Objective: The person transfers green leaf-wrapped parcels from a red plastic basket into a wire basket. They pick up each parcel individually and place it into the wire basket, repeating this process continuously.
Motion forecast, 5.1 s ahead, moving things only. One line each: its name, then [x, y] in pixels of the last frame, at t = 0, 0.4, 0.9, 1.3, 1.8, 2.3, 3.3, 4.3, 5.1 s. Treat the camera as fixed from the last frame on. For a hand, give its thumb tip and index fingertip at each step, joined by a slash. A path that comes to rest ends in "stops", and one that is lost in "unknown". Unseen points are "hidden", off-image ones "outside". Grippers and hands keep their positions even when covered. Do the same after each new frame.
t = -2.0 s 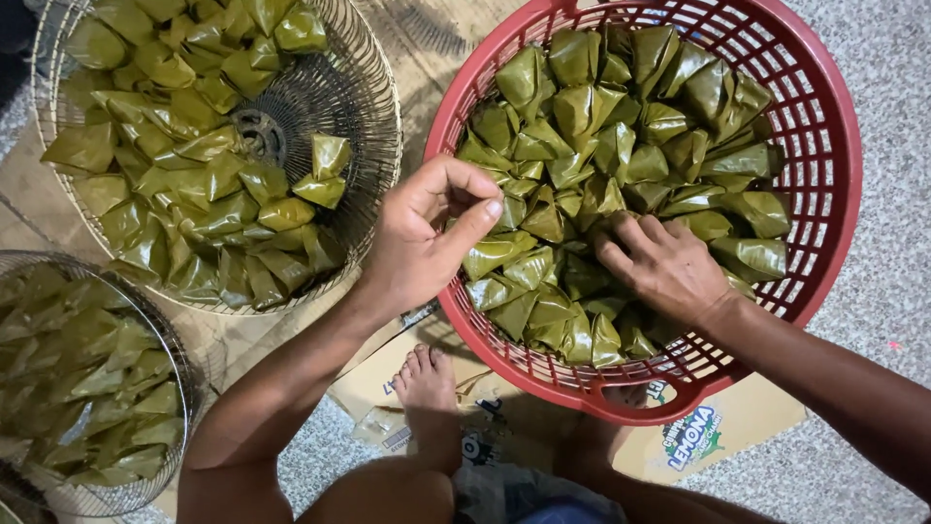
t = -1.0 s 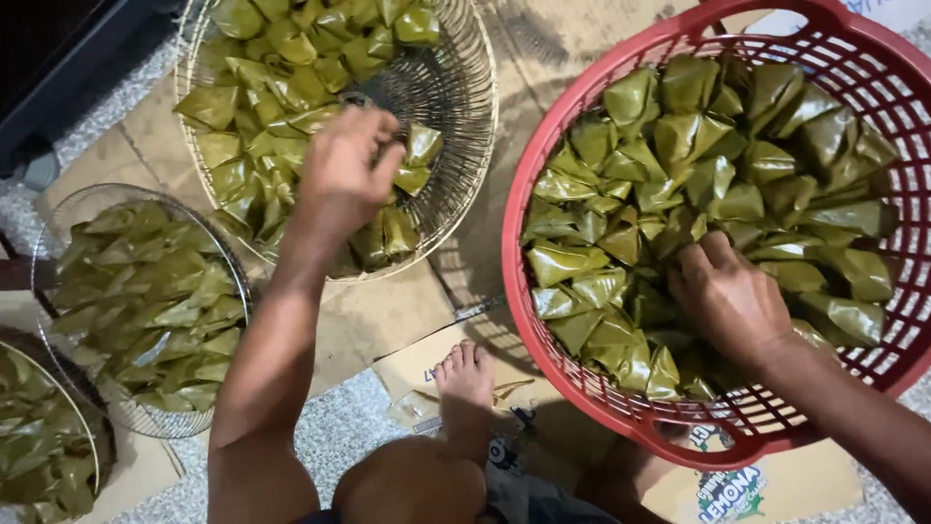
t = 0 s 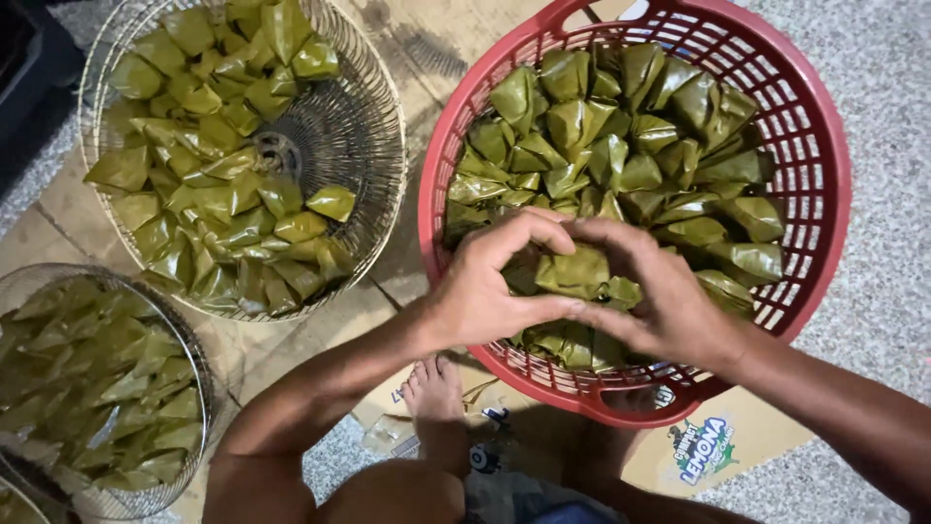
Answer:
green leaf-wrapped parcel: [573, 271] [600, 259] [605, 239] [627, 195] [572, 191] [557, 190] [529, 189] hidden [525, 188]
left hand: [577, 305]/[567, 250] [583, 282]/[585, 247] [480, 226]/[477, 201] [462, 219]/[459, 195] [459, 203]/[457, 189] [453, 205]/[448, 187] [335, 162]/[328, 146] [341, 169]/[331, 149] [346, 226]/[339, 189]
right hand: [573, 308]/[582, 222] [594, 286]/[598, 230] [640, 262]/[621, 215] [642, 214]/[644, 162] [582, 214]/[592, 166] [559, 192]/[520, 174] [543, 206]/[543, 174] [554, 211]/[522, 186] [544, 203]/[524, 171]

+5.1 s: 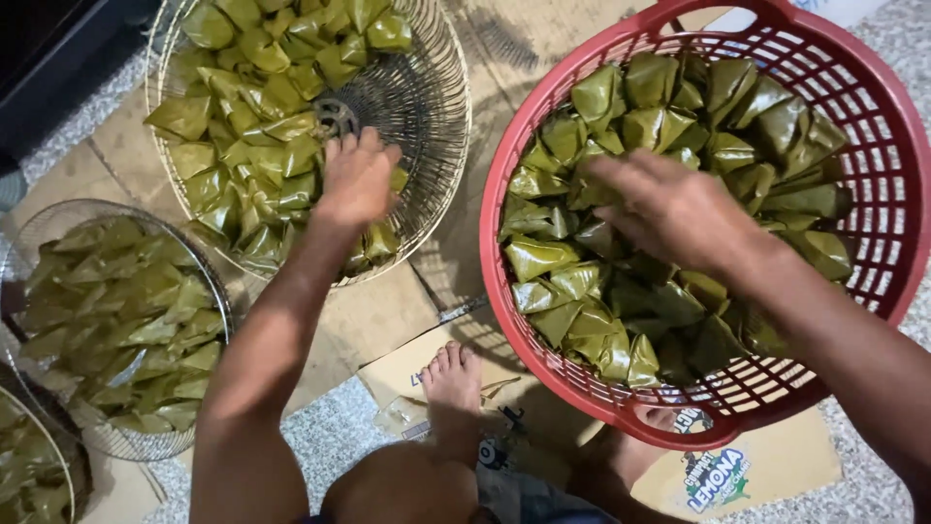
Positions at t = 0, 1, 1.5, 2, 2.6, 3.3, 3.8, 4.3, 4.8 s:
green leaf-wrapped parcel: [396, 178] [635, 316] [700, 224] [637, 224] [634, 217] hidden hidden hidden hidden
green leaf-wrapped parcel: [388, 32] [388, 32] [388, 32] [388, 32] [388, 32] [408, 19] [599, 219] [669, 291] [700, 201]
left hand: [394, 200]/[393, 161] [613, 334]/[612, 301] [575, 259]/[577, 228] [571, 257]/[574, 231] [360, 149]/[354, 123] [396, 21]/[398, 1] [573, 263]/[586, 207] [622, 329]/[640, 275] [575, 250]/[587, 213]
right hand: [609, 207]/[596, 171] [629, 341]/[643, 284] [699, 250]/[713, 207] [619, 235]/[658, 206] [629, 228]/[647, 217] [709, 213]/[729, 204] [628, 302]/[662, 209] [656, 317]/[683, 271] [676, 219]/[692, 196]

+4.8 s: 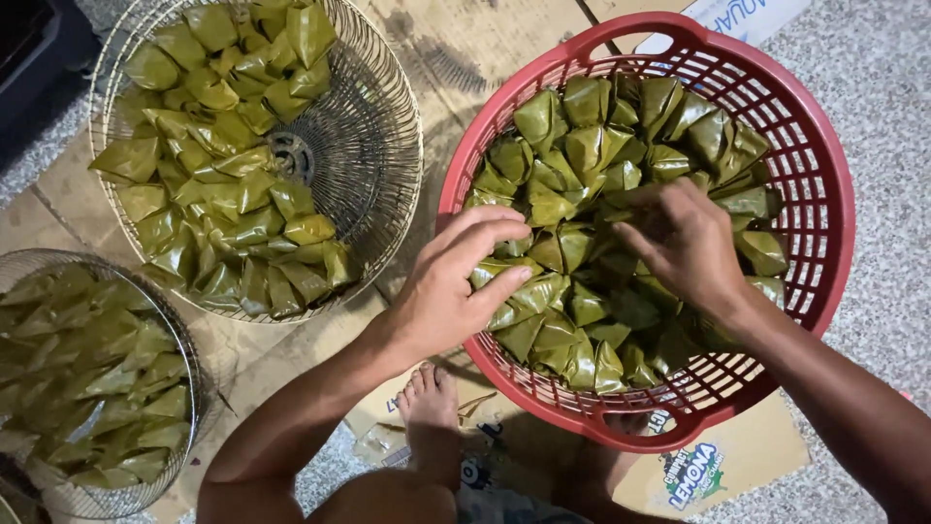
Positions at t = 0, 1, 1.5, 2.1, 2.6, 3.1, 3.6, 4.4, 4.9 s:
green leaf-wrapped parcel: [640, 208] [602, 194] hidden hidden hidden hidden hidden hidden hidden
green leaf-wrapped parcel: [308, 31] [308, 31] [344, 49] [379, 68] [515, 256] [580, 290] [583, 293] [609, 365] [629, 356]
left hand: [521, 267]/[528, 232] [326, 69]/[301, 33] [311, 54]/[321, 19] [349, 69]/[367, 23] [521, 294]/[509, 204] [562, 335]/[583, 242] [571, 310]/[580, 257] [586, 375]/[600, 355] [592, 362]/[605, 342]
right hand: [622, 227]/[634, 204] [607, 205]/[611, 186] [696, 199]/[711, 190] [687, 206]/[695, 202] [576, 291]/[589, 226] [591, 310]/[596, 246] [568, 322]/[588, 251] [595, 374]/[594, 348] [619, 370]/[621, 337]

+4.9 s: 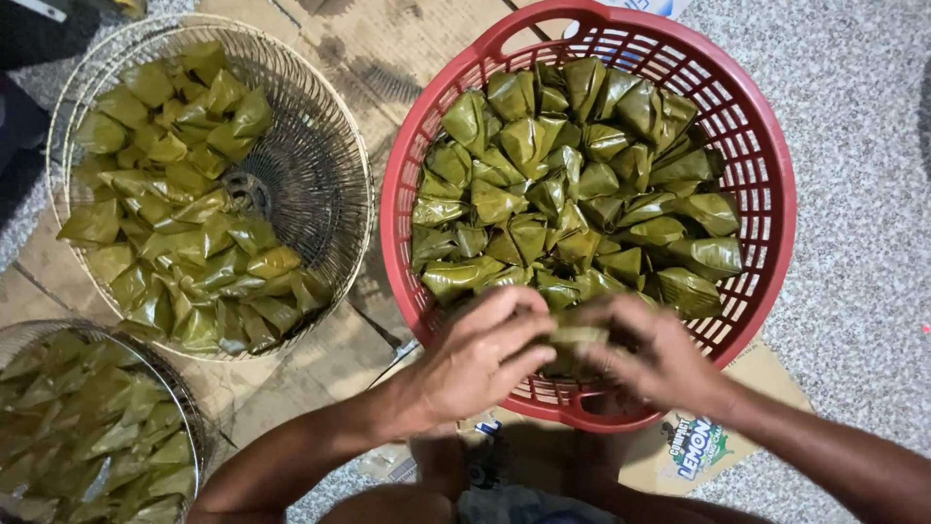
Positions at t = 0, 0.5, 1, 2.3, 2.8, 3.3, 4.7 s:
green leaf-wrapped parcel: [576, 338] [588, 217] stops
green leaf-wrapped parcel: [252, 112] [252, 112] [252, 112] [327, 146] [546, 295] [543, 325] [638, 254]
left hand: [544, 350]/[553, 328] [498, 309]/[503, 290] [274, 183]/[269, 173] [321, 175]/[313, 176] [514, 318]/[513, 309] [537, 330]/[532, 288] [482, 282]/[482, 251]
right hand: [576, 353]/[574, 321] [589, 209]/[603, 219] [591, 212]/[612, 216] [595, 240]/[604, 213] [549, 335]/[566, 234] [567, 347]/[543, 299] [639, 274]/[651, 246]

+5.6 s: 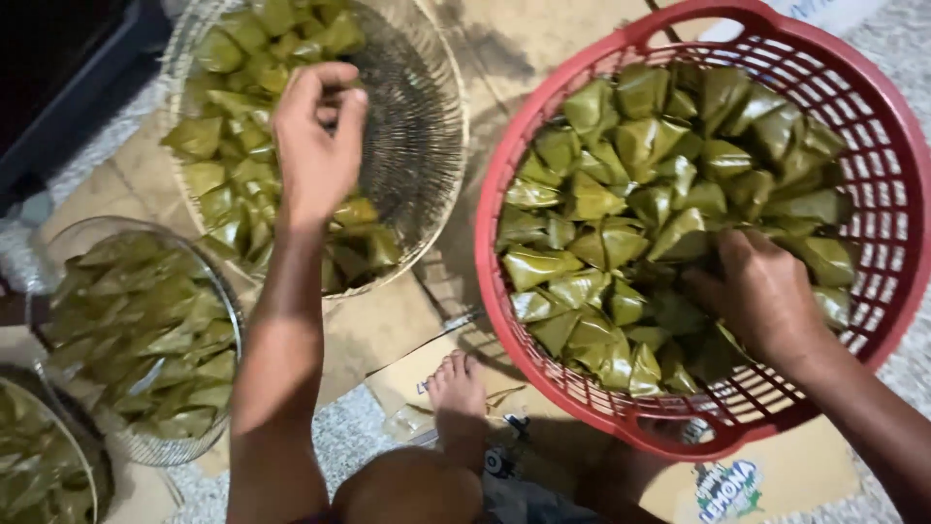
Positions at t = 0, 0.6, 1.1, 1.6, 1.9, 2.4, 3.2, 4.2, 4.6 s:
green leaf-wrapped parcel: hidden hidden [515, 187] [645, 319] [618, 344] [644, 356] [760, 225] hidden hidden
left hand: [357, 98]/[354, 78] [351, 101]/[354, 65] [521, 223]/[520, 152] [628, 360]/[646, 283] [604, 325]/[618, 313] [645, 372]/[662, 337] [557, 275]/[566, 247] [396, 149]/[391, 123] [339, 82]/[319, 49]
right hand: [705, 279]/[721, 255] [794, 240]/[828, 213] [751, 275]/[760, 239] [640, 347]/[655, 278] [617, 365]/[626, 313] [642, 368]/[646, 327] [778, 202]/[795, 224] [740, 240]/[761, 190] [735, 230]/[738, 195]

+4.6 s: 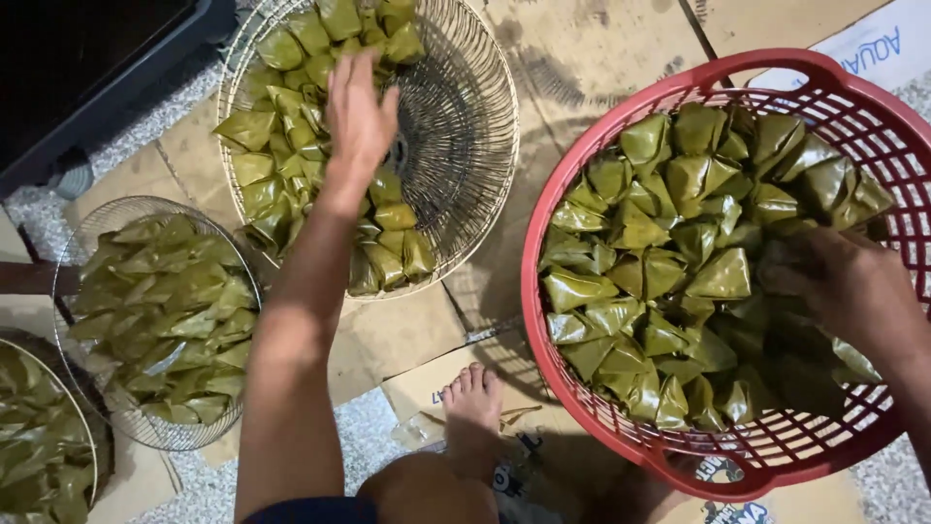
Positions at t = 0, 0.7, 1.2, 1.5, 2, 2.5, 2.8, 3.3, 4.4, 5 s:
green leaf-wrapped parcel: [403, 44] [532, 175] [706, 342] [677, 355] [698, 347] [874, 290] hidden hidden hidden hidden
green leaf-wrapped parcel: hidden [391, 58] [391, 58] [391, 58] [391, 58] [391, 58] [391, 58] [388, 59] [422, 69] [672, 327]
left hand: [392, 86]/[377, 52] [517, 214]/[518, 166] [686, 388]/[702, 290] [667, 376]/[686, 327] [681, 382]/[707, 351] [664, 370]/[685, 332] [650, 351]/[666, 315] [399, 86]/[396, 62] [429, 89]/[389, 59] [683, 370]/[681, 296]
right hand: [780, 278]/[787, 243] [738, 304]/[752, 252] [681, 369]/[716, 311] [671, 384]/[693, 339] [689, 378]/[694, 350] [870, 315]/[870, 295] [853, 313]/[840, 304] [824, 298]/[827, 256] [913, 270]/outside [676, 362]/[701, 297]

